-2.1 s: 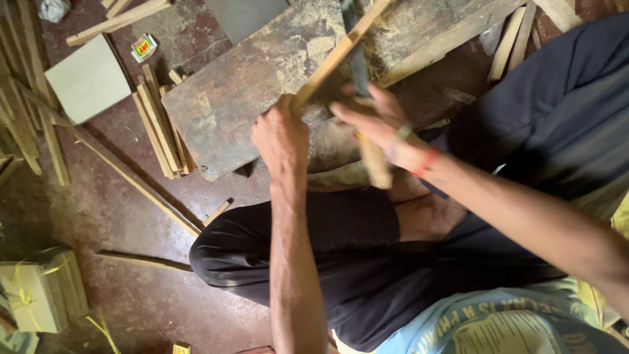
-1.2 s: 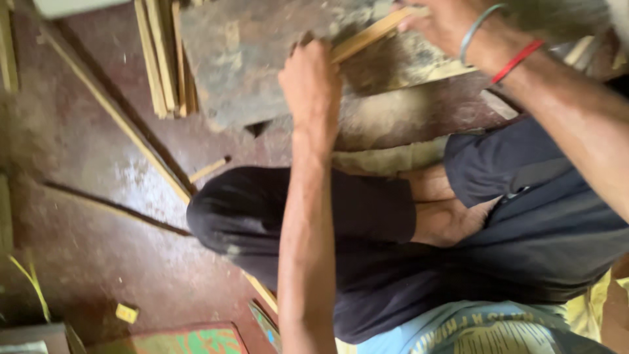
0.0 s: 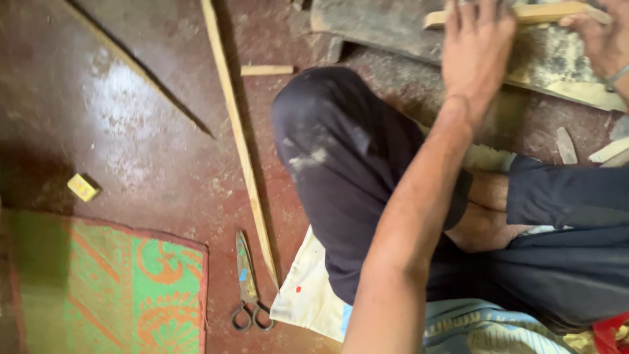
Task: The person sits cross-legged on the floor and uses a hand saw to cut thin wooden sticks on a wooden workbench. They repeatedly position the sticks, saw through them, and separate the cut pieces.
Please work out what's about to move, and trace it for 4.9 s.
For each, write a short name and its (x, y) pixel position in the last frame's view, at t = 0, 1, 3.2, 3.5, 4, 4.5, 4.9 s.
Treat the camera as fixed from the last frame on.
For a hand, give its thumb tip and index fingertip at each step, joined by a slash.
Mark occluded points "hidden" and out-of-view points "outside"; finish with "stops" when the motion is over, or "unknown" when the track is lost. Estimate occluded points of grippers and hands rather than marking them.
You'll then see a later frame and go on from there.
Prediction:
hand saw with wooden handle: hidden hidden (623, 84) outside (580, 64) (561, 67) (600, 52)
long wooden stick: (580, 12) (555, 21) (583, 8) (576, 13) (574, 12) (573, 15) (565, 22)
short wooden stick: (506, 16) (498, 21) (490, 20) (492, 23) (485, 22) (490, 24) (480, 29)
left hand: (492, 27)/(498, 6) (467, 30)/(480, 5) (520, 22)/(526, 8) (514, 22)/(527, 6) (512, 22)/(515, 8) (515, 21)/(520, 8) (500, 18)/(513, 6)
right hand: (562, 22)/(565, 19) (561, 33)/(578, 27) outside (627, 114)/outside (581, 109)/(573, 88) (566, 117)/(555, 101) (612, 69)/(589, 62)

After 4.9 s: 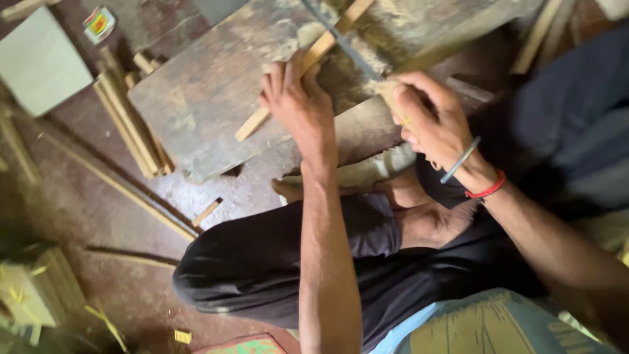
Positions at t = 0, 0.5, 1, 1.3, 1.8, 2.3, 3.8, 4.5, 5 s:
hand saw with wooden handle: (360, 63) (321, 20) (361, 68) (367, 71) (328, 31) (351, 49) (379, 85) (452, 51) outside
long wooden stick: (346, 22) (314, 12) (348, 8) (362, 9) (363, 11) (365, 12) outside (358, 3) (335, 10)
short wooden stick: (285, 87) (268, 74) (279, 87) (286, 89) (264, 76) (289, 87) (274, 79) (281, 78) (268, 71)
left hand: (292, 66)/(294, 49) (302, 68)/(296, 49) (288, 64)/(278, 46) (305, 68)/(292, 48) (301, 84)/(290, 67) (295, 67)/(279, 51) (286, 69)/(280, 45) (307, 59)/(295, 44) (298, 57)/(277, 33)
right hand: (375, 74)/(365, 68) (350, 51)/(345, 43) (378, 80)/(367, 74) (382, 85)/(375, 78) (351, 59)/(351, 59) (355, 64)/(353, 57) (392, 99)/(385, 92) (442, 110)/(459, 69) outside

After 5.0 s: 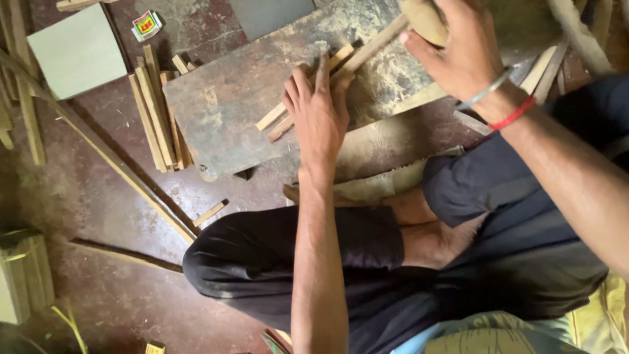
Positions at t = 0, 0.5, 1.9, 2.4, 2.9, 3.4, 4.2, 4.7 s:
hand saw with wooden handle: (418, 14) (375, 17) (419, 39) (427, 38) (417, 38) (403, 25) (373, 21) (384, 26)
long wooden stick: (378, 43) (367, 46) (394, 62) (396, 62) (393, 60) (403, 59) (399, 62) (405, 68)
short wooden stick: (305, 87) (299, 83) (316, 91) (316, 92) (316, 91) (325, 85) (329, 90) (326, 90)
left hand: (336, 78)/(320, 55) (334, 85)/(327, 59) (356, 95)/(351, 60) (359, 95)/(348, 61) (355, 98)/(350, 63) (357, 102)/(355, 66) (362, 97)/(360, 71) (358, 92)/(347, 62)
right hand: (402, 35)/(415, 3) (377, 46)/(371, 12) (413, 62)/(418, 38) (419, 57)/(420, 37) (412, 63)/(414, 39) (415, 61)/(416, 29) (407, 71)/(414, 40) (409, 72)/(418, 41)

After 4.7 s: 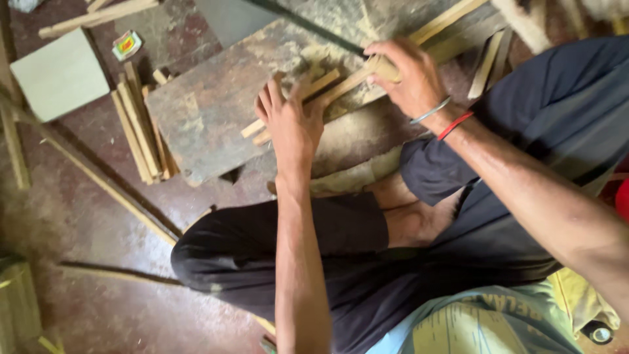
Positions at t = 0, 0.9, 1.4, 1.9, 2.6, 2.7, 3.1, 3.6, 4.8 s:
hand saw with wooden handle: (336, 41) (332, 39) (308, 40) (297, 35) (335, 28) (329, 33) (335, 36) (337, 32) (341, 74)
long wooden stick: (362, 76) (347, 73) (329, 73) (330, 69) (330, 60) (327, 65) (335, 66) (325, 64) (334, 62)
short wooden stick: (291, 103) (276, 104) (284, 92) (288, 86) (292, 75) (292, 75) (292, 75) (292, 75) (298, 73)
left hand: (323, 103)/(309, 77) (276, 87)/(270, 94) (299, 95)/(286, 88) (300, 97)/(298, 88) (303, 90)/(295, 76) (298, 91)/(293, 77) (308, 99)/(301, 74) (302, 84)/(300, 73) (315, 76)/(308, 75)
right hand: (366, 79)/(368, 50) (364, 70)/(362, 49) (339, 69)/(333, 42) (341, 70)/(336, 41) (347, 58)/(347, 33) (346, 59)/(346, 34) (349, 62)/(351, 37) (348, 59)/(346, 33) (371, 104)/(364, 97)

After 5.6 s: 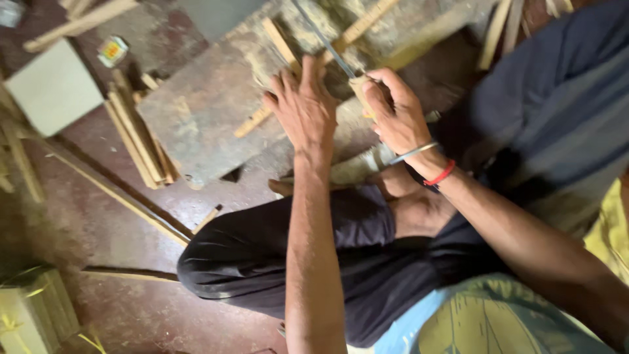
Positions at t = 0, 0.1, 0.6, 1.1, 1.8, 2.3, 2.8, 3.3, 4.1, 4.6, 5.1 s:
hand saw with wooden handle: (340, 61) (341, 65) (343, 62) (341, 61) (343, 73) (343, 73) (346, 79) (355, 77) (345, 84) (323, 68) (328, 70)
long wooden stick: (339, 45) (338, 40) (346, 59) (344, 51) (315, 45) (329, 47) (333, 39) (340, 33) (338, 43) (312, 56) (318, 59)
short wooden stick: (297, 69) (293, 60) (304, 70) (302, 62) (282, 55) (292, 65) (293, 69) (306, 78) (299, 88) (287, 85) (292, 88)
left hand: (317, 73)/(314, 66) (318, 80)/(311, 60) (319, 85)/(317, 68) (330, 95)/(326, 64) (305, 71)/(306, 63) (299, 73)/(301, 62) (306, 78)/(304, 69) (310, 72)/(304, 70) (298, 86)/(295, 73) (308, 82)/(286, 69) (313, 94)/(288, 67)
right hand: (374, 97)/(372, 92) (371, 98)/(368, 93) (360, 88)/(360, 91) (364, 96)/(366, 99) (376, 110)/(379, 98) (372, 127)/(385, 115) (377, 127)/(387, 111) (390, 126)/(391, 107) (382, 124)/(385, 101) (364, 107)/(364, 92) (370, 108)/(370, 91)

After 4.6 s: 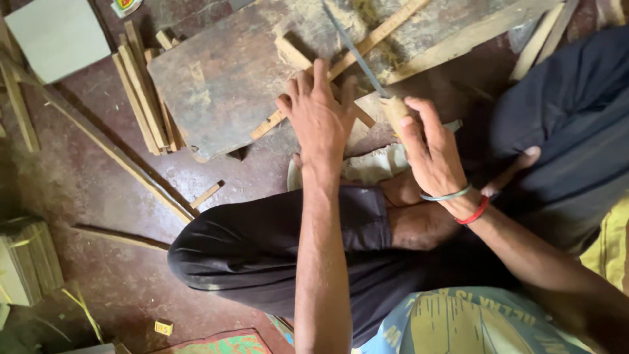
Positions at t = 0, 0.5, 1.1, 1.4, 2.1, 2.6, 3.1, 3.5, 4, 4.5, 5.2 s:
hand saw with wooden handle: (366, 69) (372, 73) (372, 76) (371, 74) (368, 76) (367, 74) (376, 72) (382, 70) (384, 67) stops
long wooden stick: (356, 54) (361, 57) (364, 60) (363, 58) (362, 70) (362, 70) (370, 54) (371, 52) (375, 50) (370, 43) (370, 52)
short wooden stick: (324, 82) (328, 85) (327, 80) (325, 78) (327, 88) (327, 88) (330, 72) (329, 61) (328, 69) (325, 66) (324, 63)
left hand: (344, 79)/(323, 62) (346, 93)/(326, 60) (343, 82)/(331, 68) (351, 79)/(331, 70) (403, 197)/(376, 188) (339, 126)/(333, 112) (356, 82)/(340, 66) (350, 79)/(338, 58) (354, 78)/(333, 62) (341, 65)/(336, 65) (335, 67)/(332, 55)
right hand: (403, 119)/(404, 102) (410, 122)/(412, 103) (408, 127)/(409, 109) (404, 131)/(407, 116) (405, 130)/(405, 116) (405, 130)/(406, 117) (409, 127)/(410, 119) (412, 124)/(413, 116) (412, 120)/(413, 112) (411, 108)/(415, 101) (398, 97)/(402, 91)

